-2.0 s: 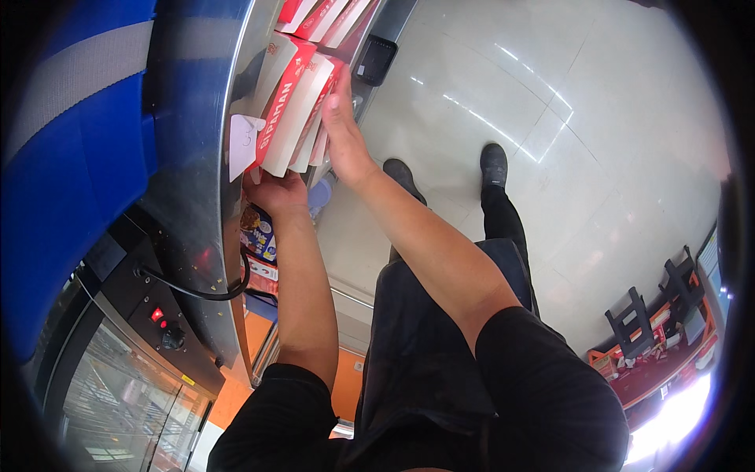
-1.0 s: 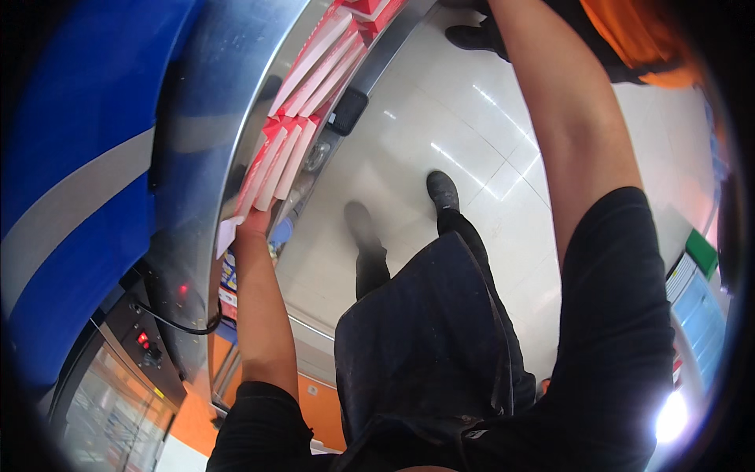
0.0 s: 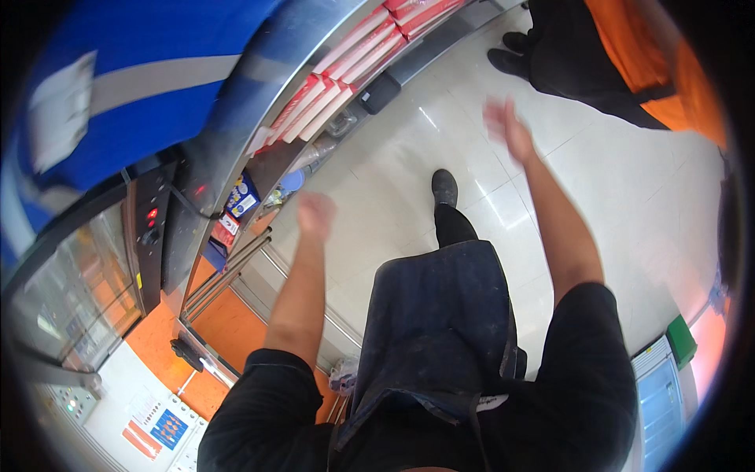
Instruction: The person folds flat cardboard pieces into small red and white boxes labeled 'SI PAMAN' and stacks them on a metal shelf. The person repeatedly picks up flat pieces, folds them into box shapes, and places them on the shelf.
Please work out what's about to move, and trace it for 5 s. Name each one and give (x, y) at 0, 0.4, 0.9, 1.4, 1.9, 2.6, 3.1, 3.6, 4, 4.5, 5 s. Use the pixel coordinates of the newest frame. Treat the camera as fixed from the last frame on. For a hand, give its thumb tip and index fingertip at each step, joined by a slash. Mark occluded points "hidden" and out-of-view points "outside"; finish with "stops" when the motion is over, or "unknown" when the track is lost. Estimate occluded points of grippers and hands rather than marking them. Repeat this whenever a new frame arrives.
left hand: (299, 194)/(314, 197) (395, 287)/(394, 282) (414, 325)/(405, 318) (528, 349)/(526, 335) (595, 321)/(590, 324) (620, 429)/(626, 425) (600, 459)/(606, 457) outside outside outside outside
right hand: (510, 99)/(487, 103) (526, 353)/(526, 347) (554, 376)/(553, 367) (529, 402)/(525, 404) (553, 404)/(550, 400) (534, 427)/(533, 425) (561, 458)/(558, 457) outside outside (577, 471)/outside outside

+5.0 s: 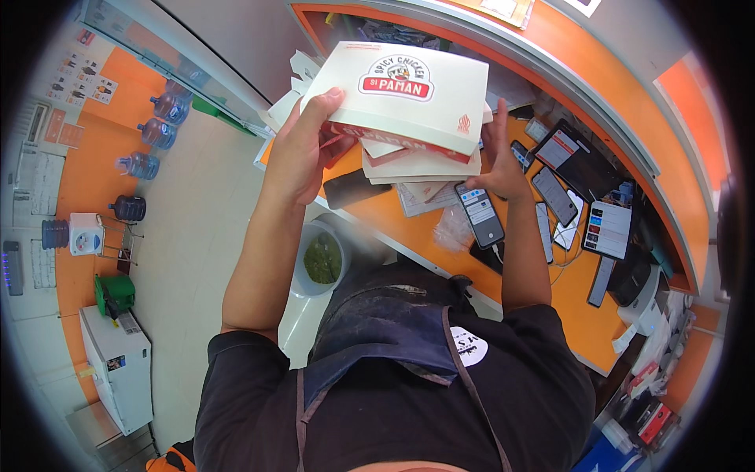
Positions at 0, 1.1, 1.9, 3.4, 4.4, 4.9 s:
red and white SI PAMAN box: (399, 94) (363, 133) (368, 133) outside outside outside
red and white SI PAMAN box: (395, 146) (440, 148) (439, 159) (240, 465) outside outside
left hand: (332, 87)/(342, 94) (280, 124)/(314, 116) (296, 123)/(324, 115) outside outside outside
right hand: (468, 190)/(504, 98) (450, 208)/(450, 120) (431, 188)/(455, 117) (244, 464)/(227, 462) outside outside

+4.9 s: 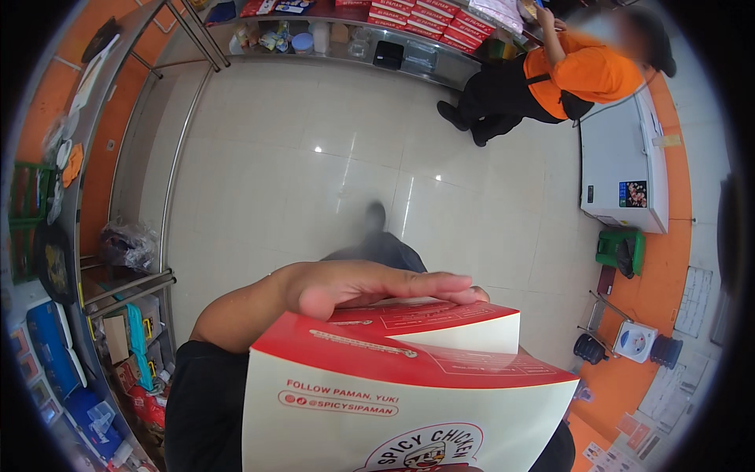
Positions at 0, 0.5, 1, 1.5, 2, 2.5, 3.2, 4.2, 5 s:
red and white SI PAMAN box: (407, 401) outside outside outside outside (351, 20) (355, 17) stops
red and white SI PAMAN box: (454, 326) outside outside outside outside outside outside outside outside
left hand: (407, 315)/(469, 288) outside/(453, 31) outside outside outside outside outside outside outside
right hand: (463, 305)/(427, 272) (576, 17)/(581, 14) outside outside unknown

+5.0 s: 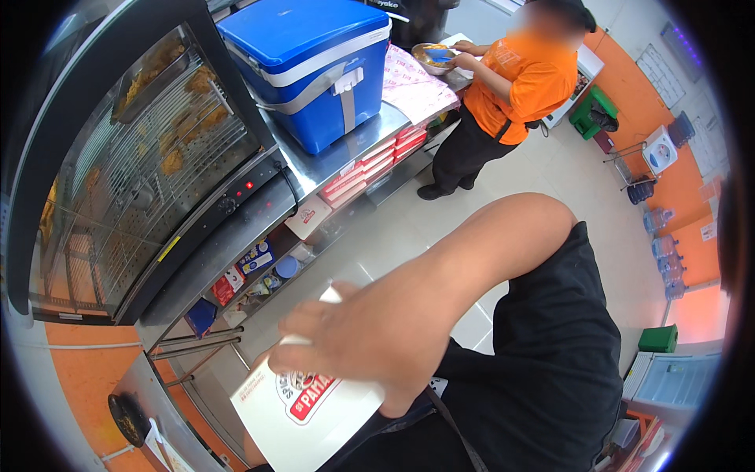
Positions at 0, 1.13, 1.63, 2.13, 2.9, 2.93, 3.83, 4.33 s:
red and white SI PAMAN box: (309, 395) (317, 221) (313, 220) stops
red and white SI PAMAN box: hidden (309, 320) (270, 339) (288, 354) (305, 223) stops
red and white SI PAMAN box: hidden hidden hidden (248, 406) (253, 331) (255, 329) (329, 268) (315, 231)
left hand: (287, 378)/(313, 317) (290, 361)/(313, 330) (248, 358)/(275, 341) (252, 364)/(275, 357) (240, 300)/(260, 303) (241, 299)/(261, 302) (284, 241)/(270, 228) (273, 220)/(272, 217)
right hand: (387, 394)/(285, 359) (323, 226)/(320, 223) (288, 298)/(296, 319) (347, 350)/(343, 325) (326, 216)/(335, 218) (326, 214)/(334, 217) (332, 273)/(354, 261) (325, 233)/(343, 231)

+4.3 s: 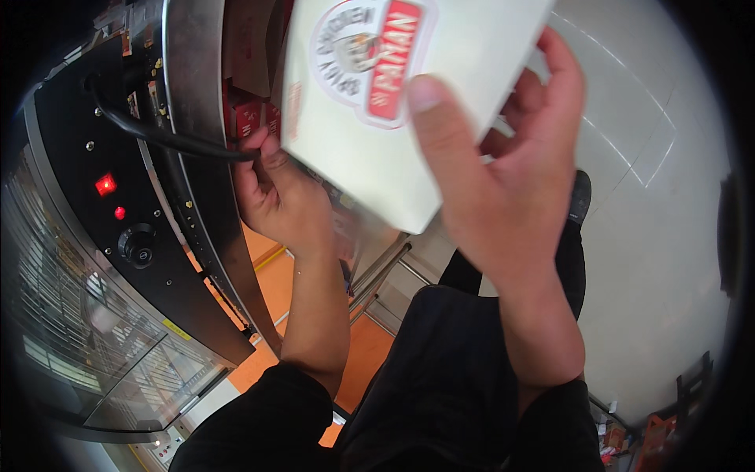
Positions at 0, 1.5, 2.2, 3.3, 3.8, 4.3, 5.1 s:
red and white SI PAMAN box: (395, 88) (305, 61) stops
left hand: (265, 139)/(263, 130) (293, 153)/(280, 155) (470, 216)/(468, 210) unknown
right hand: (427, 86)/(501, 42) (430, 45)/(429, 48) (597, 283)/(590, 277) (639, 404)/(636, 400) (662, 391)/(656, 389) unknown

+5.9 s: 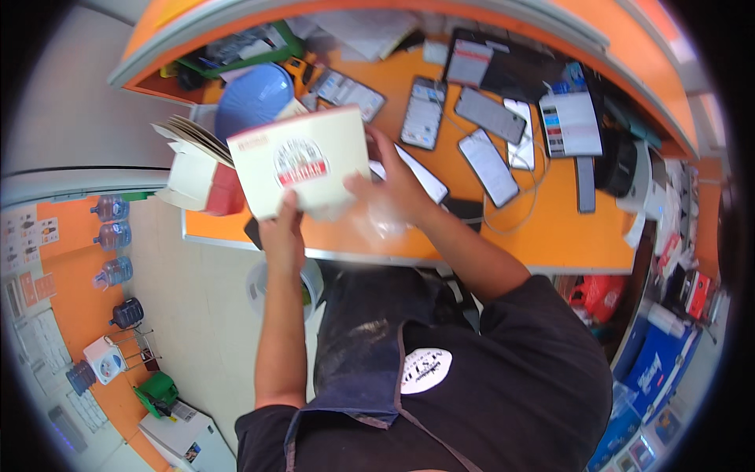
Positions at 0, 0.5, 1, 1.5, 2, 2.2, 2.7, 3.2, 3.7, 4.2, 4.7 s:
red and white SI PAMAN box: (301, 159) (256, 309) (286, 454) (287, 405) outside outside outside outside outside outside outside
red and white SI PAMAN box: (324, 209) (206, 275) (296, 470) (387, 468) (478, 420) (478, 413) outside outside outside outside outside
left hand: (291, 193)/(273, 181) (289, 337)/(227, 321) (314, 464)/(304, 465) outside/(400, 468) (473, 431)/(483, 422) (475, 427)/(483, 413) outside outside outside outside outside
right hand: (345, 185)/(360, 127) (323, 286)/(285, 235) (293, 442)/(277, 429) (274, 395)/(282, 393) outside outside outside outside outside stops

